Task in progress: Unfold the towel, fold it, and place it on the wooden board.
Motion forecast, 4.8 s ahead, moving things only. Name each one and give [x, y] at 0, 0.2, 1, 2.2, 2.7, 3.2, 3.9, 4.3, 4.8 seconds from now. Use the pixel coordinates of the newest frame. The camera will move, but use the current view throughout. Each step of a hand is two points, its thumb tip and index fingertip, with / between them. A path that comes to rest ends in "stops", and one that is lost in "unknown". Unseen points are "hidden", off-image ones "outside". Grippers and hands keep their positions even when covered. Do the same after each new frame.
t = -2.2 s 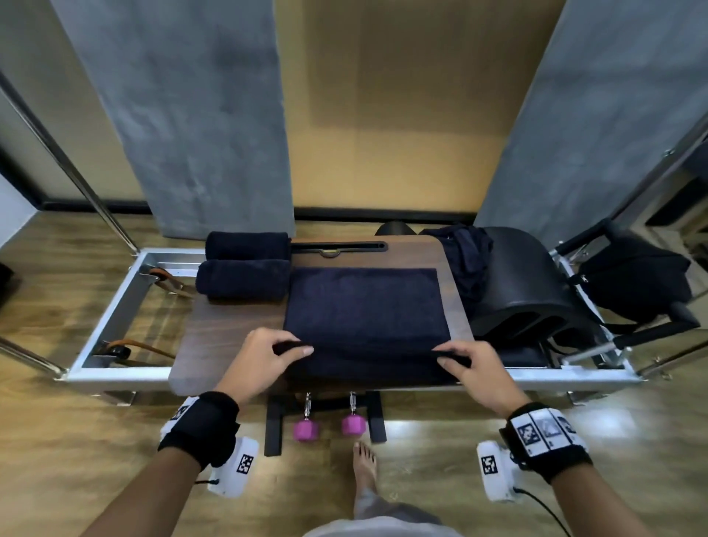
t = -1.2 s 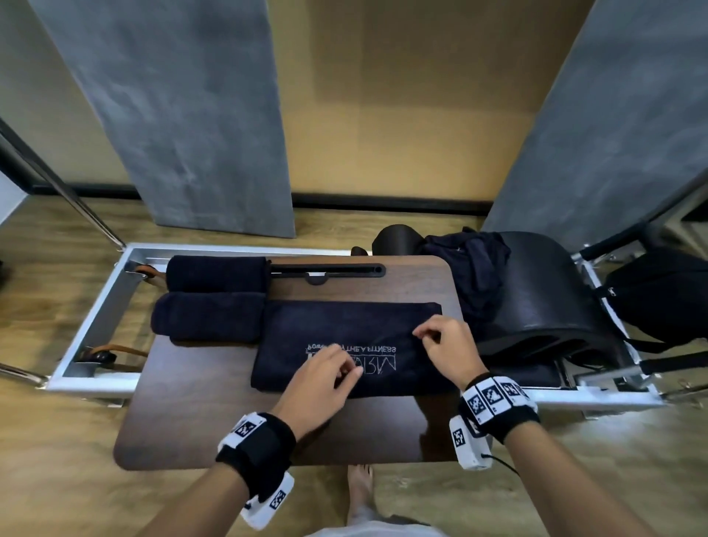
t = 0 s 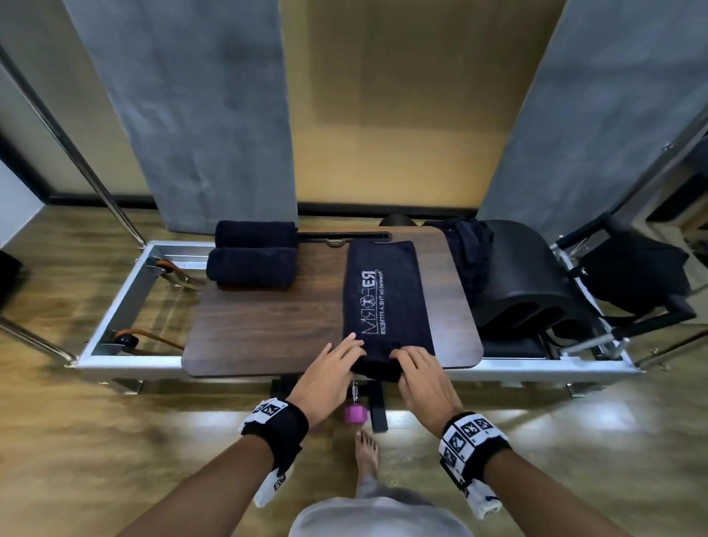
dark navy towel with white logo: [386, 308] [384, 303] [383, 300] [386, 286] [387, 278] [386, 265] [386, 255] [388, 246] [391, 248]
left hand: [347, 372]/[366, 353] [350, 356]/[358, 335] [362, 346]/[365, 345] [369, 318]/[366, 318] [371, 299]/[363, 299] [363, 281]/[363, 283] [362, 253]/[356, 261] [366, 233]/[355, 247] [372, 228]/[353, 249]
right hand: [406, 379]/[391, 357] [383, 377]/[389, 350] [398, 346]/[394, 347] [393, 318]/[393, 312] [390, 323]/[385, 308] [382, 312]/[386, 285] [388, 277]/[387, 261] [395, 244]/[403, 247] [400, 238]/[415, 253]

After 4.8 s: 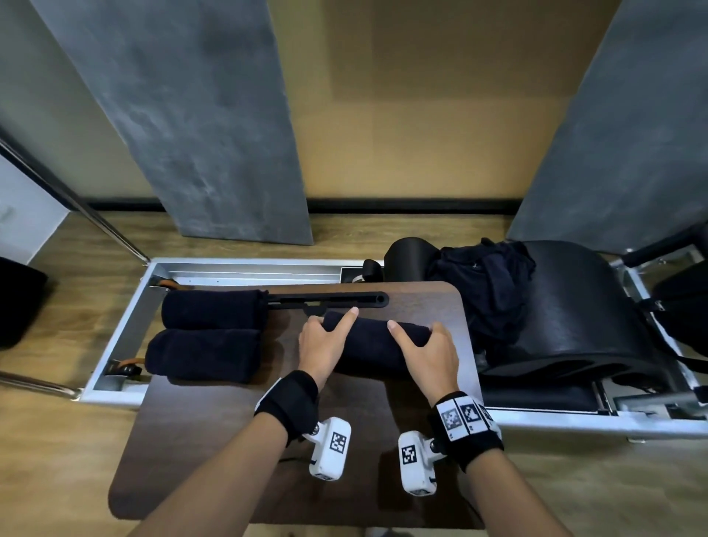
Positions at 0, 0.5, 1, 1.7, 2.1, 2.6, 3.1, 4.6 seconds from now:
dark navy towel with white logo: [375, 345] [365, 373] [250, 421] [217, 396] [211, 393] [209, 393] [199, 387] [199, 387]
left hand: [354, 308]/[335, 323] [328, 348]/[326, 351] [201, 406]/[176, 407] [141, 380]/[152, 390] [147, 391]/[154, 390] [144, 399]/[147, 383] [217, 422]/[220, 437] [502, 278]/[504, 286]
right hand: [392, 322]/[416, 334] [375, 359]/[383, 359] [247, 406]/[270, 399] [238, 392]/[243, 405] [232, 390]/[226, 408] [223, 403]/[253, 392] [315, 425]/[319, 428] [499, 302]/[492, 295]

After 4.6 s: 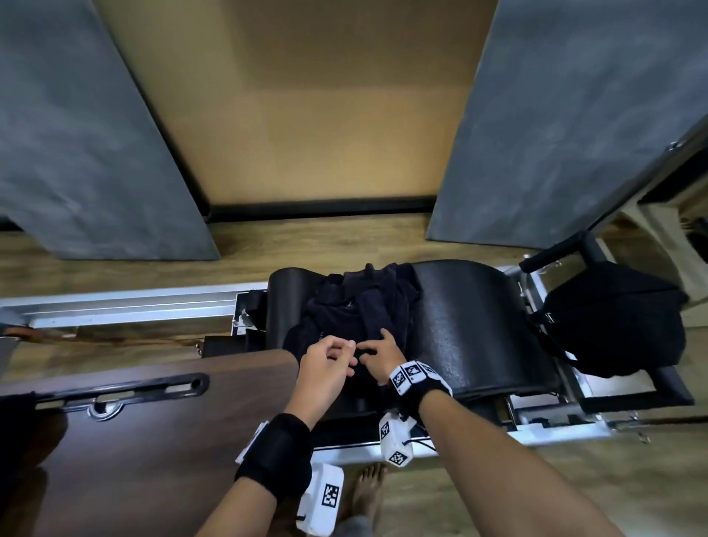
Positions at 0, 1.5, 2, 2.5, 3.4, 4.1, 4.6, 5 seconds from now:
dark navy towel with white logo: [362, 310] outside outside outside hidden hidden hidden outside
left hand: [350, 341]/[353, 350] outside/[615, 536] outside unknown
right hand: [364, 356]/[361, 344] outside unknown

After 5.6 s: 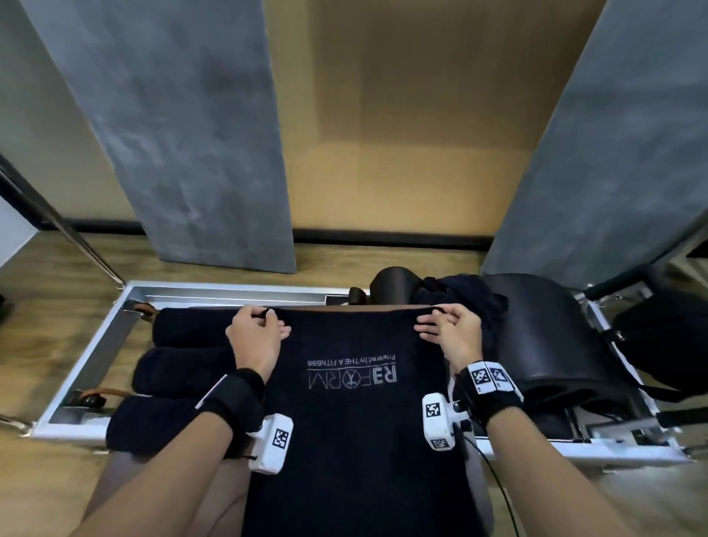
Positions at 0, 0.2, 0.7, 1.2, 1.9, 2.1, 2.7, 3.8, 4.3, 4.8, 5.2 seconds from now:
dark navy towel with white logo: [360, 426] [358, 420] [359, 437] [357, 464] [349, 461] [347, 452] [351, 457] [351, 459] [350, 452] [349, 428] [346, 406]
left hand: [267, 312]/[270, 315] [278, 317]/[279, 314] [302, 387]/[304, 390] [274, 535]/outside [310, 377]/[311, 385] [304, 401]/[301, 389] [262, 452]/[262, 453] outside [268, 499]/[276, 504] [277, 470]/[271, 463] [265, 354]/[265, 364]
right hand: [438, 313]/[435, 311] [428, 315]/[427, 310] [427, 380]/[418, 370] [445, 527]/[450, 529] [394, 372]/[395, 376] [404, 394]/[403, 385] [441, 437]/[446, 444] outside/[419, 509] outside/[418, 496] [441, 467]/[435, 462] [423, 397]/[425, 358]

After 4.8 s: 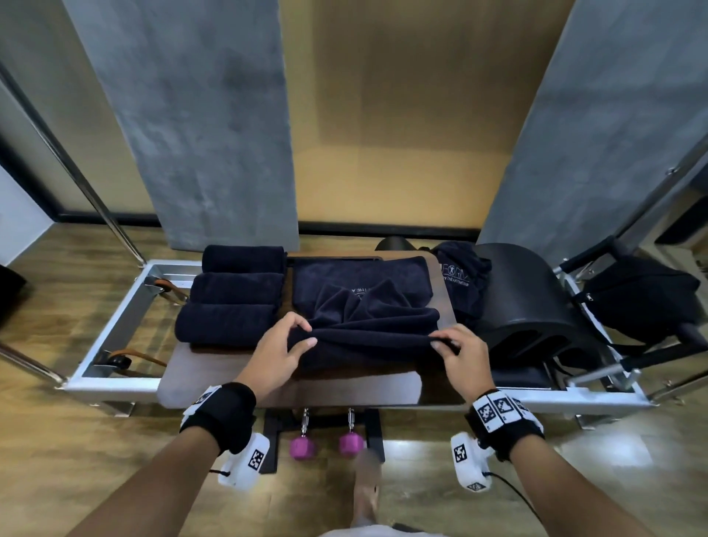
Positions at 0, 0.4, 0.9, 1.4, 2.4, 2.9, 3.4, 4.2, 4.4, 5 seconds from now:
dark navy towel with white logo: [365, 313] [363, 300] [364, 298] [369, 301] [379, 251] [375, 303] [355, 275] [378, 254] [383, 255] [374, 343]
left hand: [313, 340]/[309, 332] [301, 262]/[300, 270] [305, 255]/[305, 261] [308, 259]/[307, 267] [265, 224]/[273, 214] [241, 206]/[248, 205] [225, 220]/[229, 221] [259, 209]/[268, 205] [265, 251]/[271, 247] [281, 317]/[285, 320]
right hand: [434, 345]/[430, 339] [420, 294]/[422, 265] [423, 257]/[422, 259] [418, 265]/[420, 263] [493, 216]/[491, 208] [518, 208]/[511, 219] [517, 216]/[507, 228] [521, 207]/[506, 220] [513, 251]/[500, 258] [469, 323]/[463, 332]

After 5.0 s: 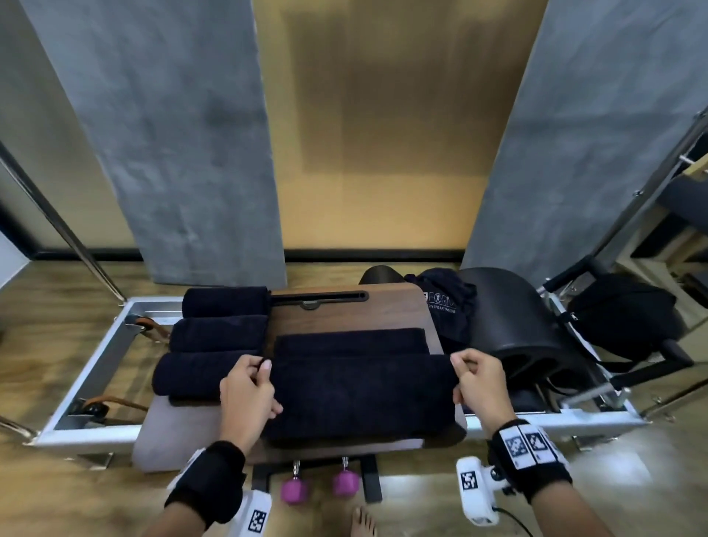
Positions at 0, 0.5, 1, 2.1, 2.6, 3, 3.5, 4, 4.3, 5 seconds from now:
dark navy towel with white logo: [361, 387] [358, 372] [357, 369] [359, 371] [357, 362] [361, 361] [362, 355] [361, 349] [358, 343] [357, 336]
left hand: [264, 365]/[268, 368] [294, 337]/[293, 329] [348, 371]/[347, 369] [323, 417]/[330, 424] [325, 395]/[318, 409] [353, 418]/[346, 404] [341, 386]/[345, 398] [347, 391]/[351, 376] [335, 370]/[346, 367] [330, 344]/[341, 339]
right hand: [456, 360]/[451, 371] [431, 334]/[423, 329] [417, 373]/[405, 379] [382, 449]/[380, 414] [385, 411]/[380, 405] [381, 403]/[383, 404] [372, 406]/[373, 391] [381, 384]/[372, 370] [372, 396]/[369, 370] [367, 371]/[368, 344]

